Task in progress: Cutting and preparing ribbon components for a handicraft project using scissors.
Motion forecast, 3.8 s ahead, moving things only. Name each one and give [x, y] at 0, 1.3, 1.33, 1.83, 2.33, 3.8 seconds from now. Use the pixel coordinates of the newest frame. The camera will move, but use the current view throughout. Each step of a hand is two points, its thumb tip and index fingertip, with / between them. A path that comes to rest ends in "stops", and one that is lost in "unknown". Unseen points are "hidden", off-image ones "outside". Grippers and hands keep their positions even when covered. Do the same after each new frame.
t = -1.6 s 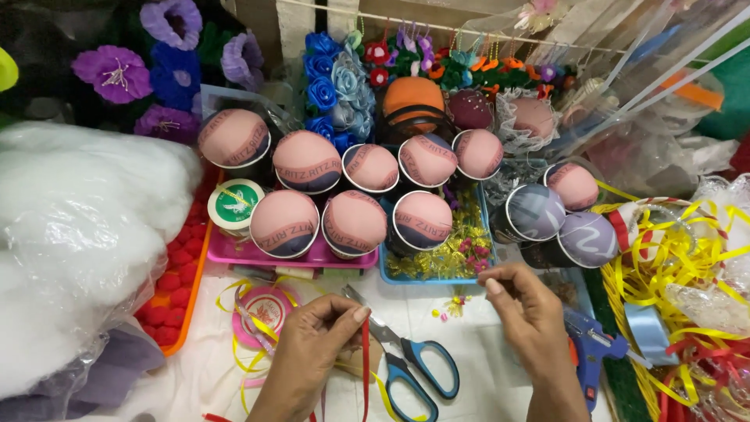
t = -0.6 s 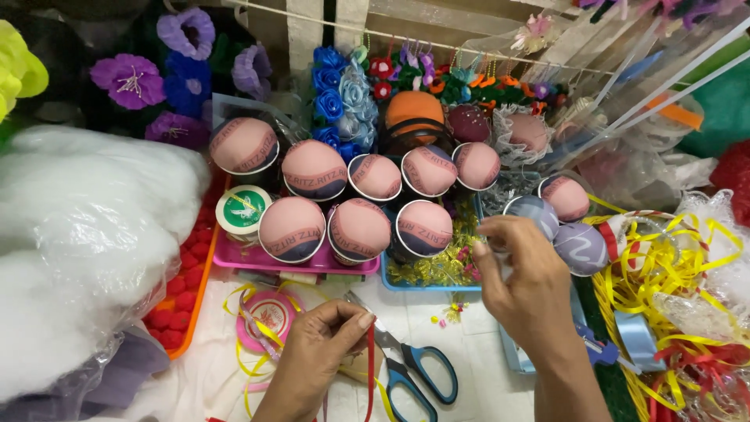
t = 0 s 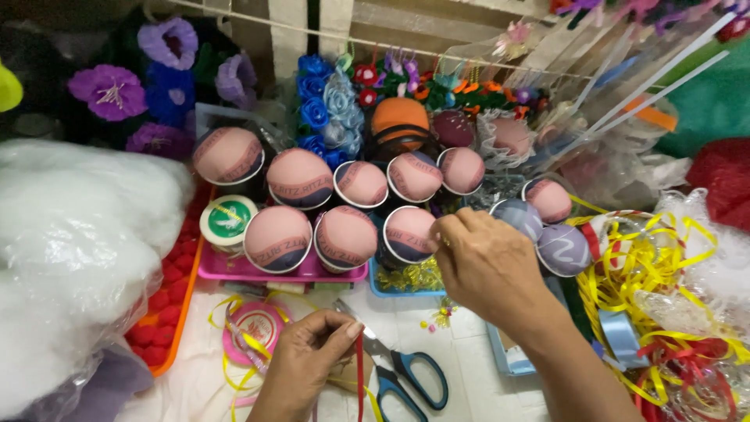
thin red ribbon: [360, 363] [355, 359] [355, 359] [353, 358] [374, 390] [340, 375]
left hand: [357, 327]/[358, 332] [346, 323]/[350, 329] [347, 323]/[349, 329] [346, 322]/[348, 328] [377, 360]/[375, 367] [334, 336]/[334, 346]
right hand: [434, 239]/[441, 239] [425, 345]/[415, 326] [425, 345]/[414, 330] [409, 343]/[405, 335] [421, 329]/[429, 335] unknown

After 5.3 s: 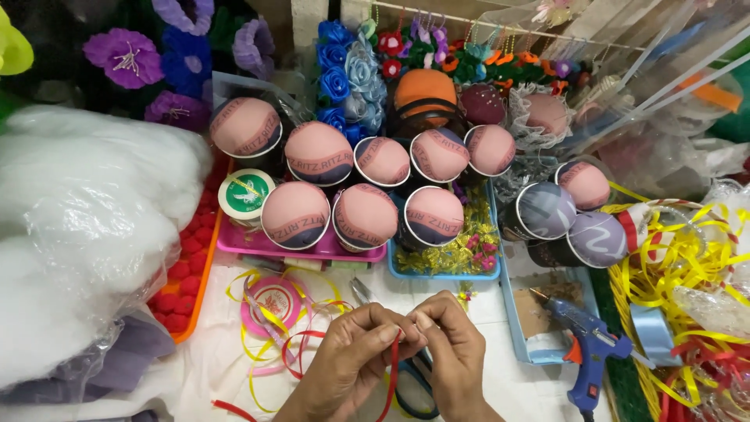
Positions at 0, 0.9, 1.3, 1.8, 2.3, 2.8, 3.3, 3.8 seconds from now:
thin red ribbon: [394, 368] [374, 343] [376, 342] [378, 343] [379, 345] [377, 344] [378, 347] [364, 346]
needle with white thread: [415, 327] [392, 310] [395, 310] [402, 324] [403, 328] [399, 324] [398, 318] [394, 329]
left hand: [393, 329]/[399, 335] [367, 302]/[373, 308] [369, 302]/[377, 309] [371, 304]/[379, 312] [373, 307]/[383, 313] [371, 305]/[381, 313] [373, 305]/[381, 315] [362, 301]/[361, 315]
right hand: [422, 315]/[414, 326] [398, 321]/[407, 338] [400, 328]/[408, 337] [402, 333]/[411, 333] [400, 334]/[416, 331] [402, 324]/[397, 318] [403, 324]/[400, 330] [411, 332]/[417, 345]

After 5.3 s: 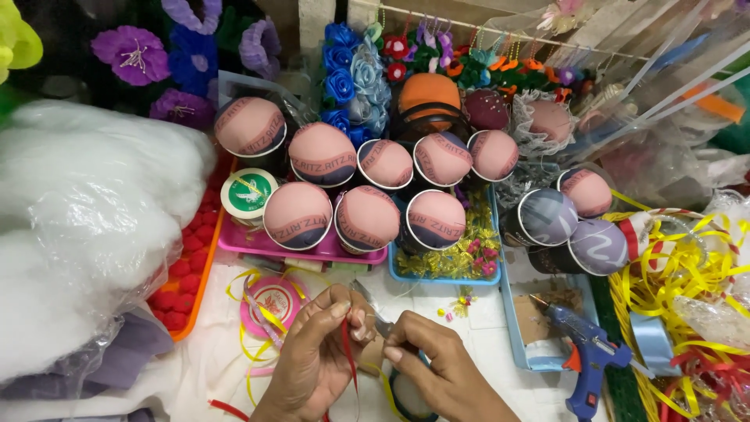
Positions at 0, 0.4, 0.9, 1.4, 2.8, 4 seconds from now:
thin red ribbon: [349, 351] [343, 353] [374, 377] [388, 366] [390, 355] [390, 355]
needle with white thread: [382, 361] [417, 361] hidden hidden [407, 329] [405, 327]
left hand: [346, 305]/[341, 322] [342, 306]/[338, 320] [385, 332]/[376, 343] [386, 322]/[393, 328] [387, 318]/[401, 325] [389, 317]/[400, 327]
right hand: [387, 347]/[398, 359] [423, 358]/[426, 366] [472, 230]/[468, 224] [480, 241]/[476, 233] [427, 332]/[416, 335] [425, 329]/[413, 335]

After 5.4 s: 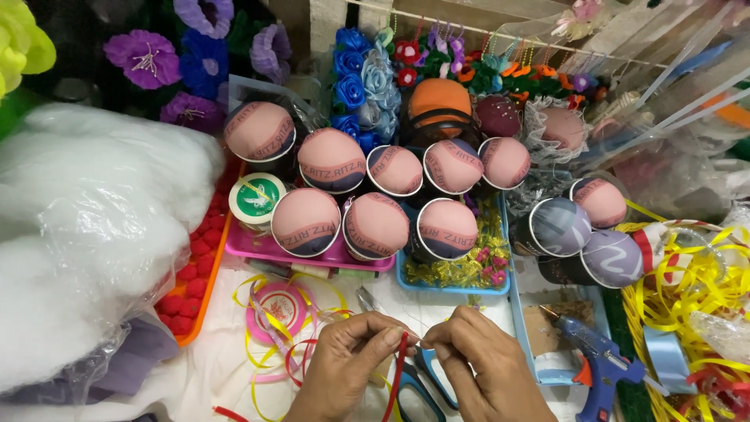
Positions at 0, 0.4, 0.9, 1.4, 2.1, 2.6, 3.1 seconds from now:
thin red ribbon: [400, 369] [401, 369] [401, 368] [402, 356] [397, 353] [402, 351] [402, 360]
needle with white thread: [415, 342] [414, 342] [413, 342] [410, 339] [403, 335] [403, 331] [400, 325]
right hand: [437, 343]/[427, 348] [434, 345]/[425, 351] [434, 343]/[424, 352] [429, 337]/[418, 351] [414, 335]/[415, 350] [411, 335]/[411, 349] [407, 331]/[407, 343]

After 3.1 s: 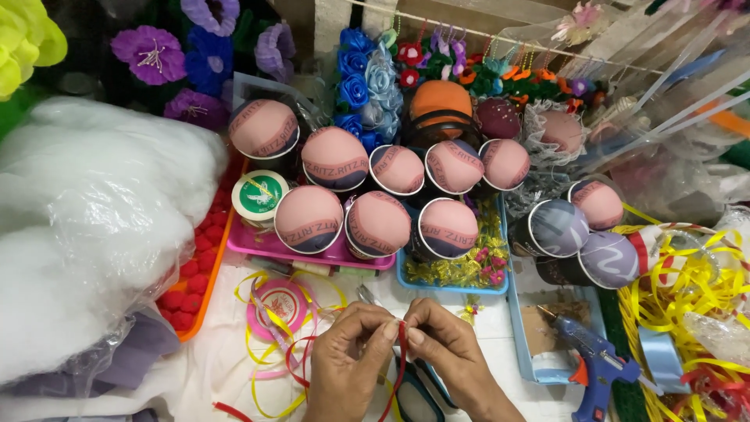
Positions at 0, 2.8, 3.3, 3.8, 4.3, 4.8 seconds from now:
thin red ribbon: [403, 358] [377, 372] [378, 370] [395, 363] stops
needle with white thread: [402, 322] hidden hidden hidden [411, 330] [413, 336]
left hand: [392, 325]/[398, 334] [378, 314]/[384, 318] [379, 312]/[385, 317] [389, 323]/[397, 327] [391, 330]/[400, 336] [396, 331]/[402, 340]

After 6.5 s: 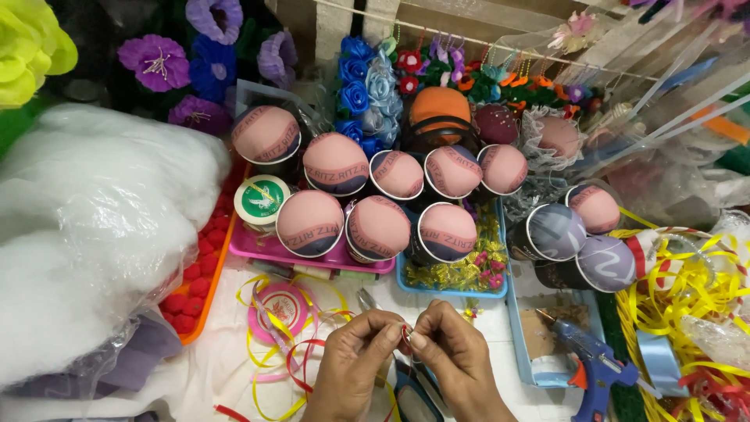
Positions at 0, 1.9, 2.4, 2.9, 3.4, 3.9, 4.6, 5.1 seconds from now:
thin red ribbon: [404, 345] [381, 371] [373, 382] [395, 363] [408, 344] [416, 337] [406, 338] [403, 333]
needle with white thread: [408, 332] [591, 381] [564, 341] [545, 313] [413, 335] [417, 334] [409, 331] [419, 311]
left hand: [397, 329]/[404, 337] [378, 315]/[384, 324] [371, 308]/[375, 317] [394, 324]/[398, 334] [403, 334]/[406, 343] [410, 342]/[413, 340] [402, 337]/[405, 344] [400, 334]/[406, 335]
right hand: [415, 335]/[421, 346] [705, 406]/[693, 391] unknown

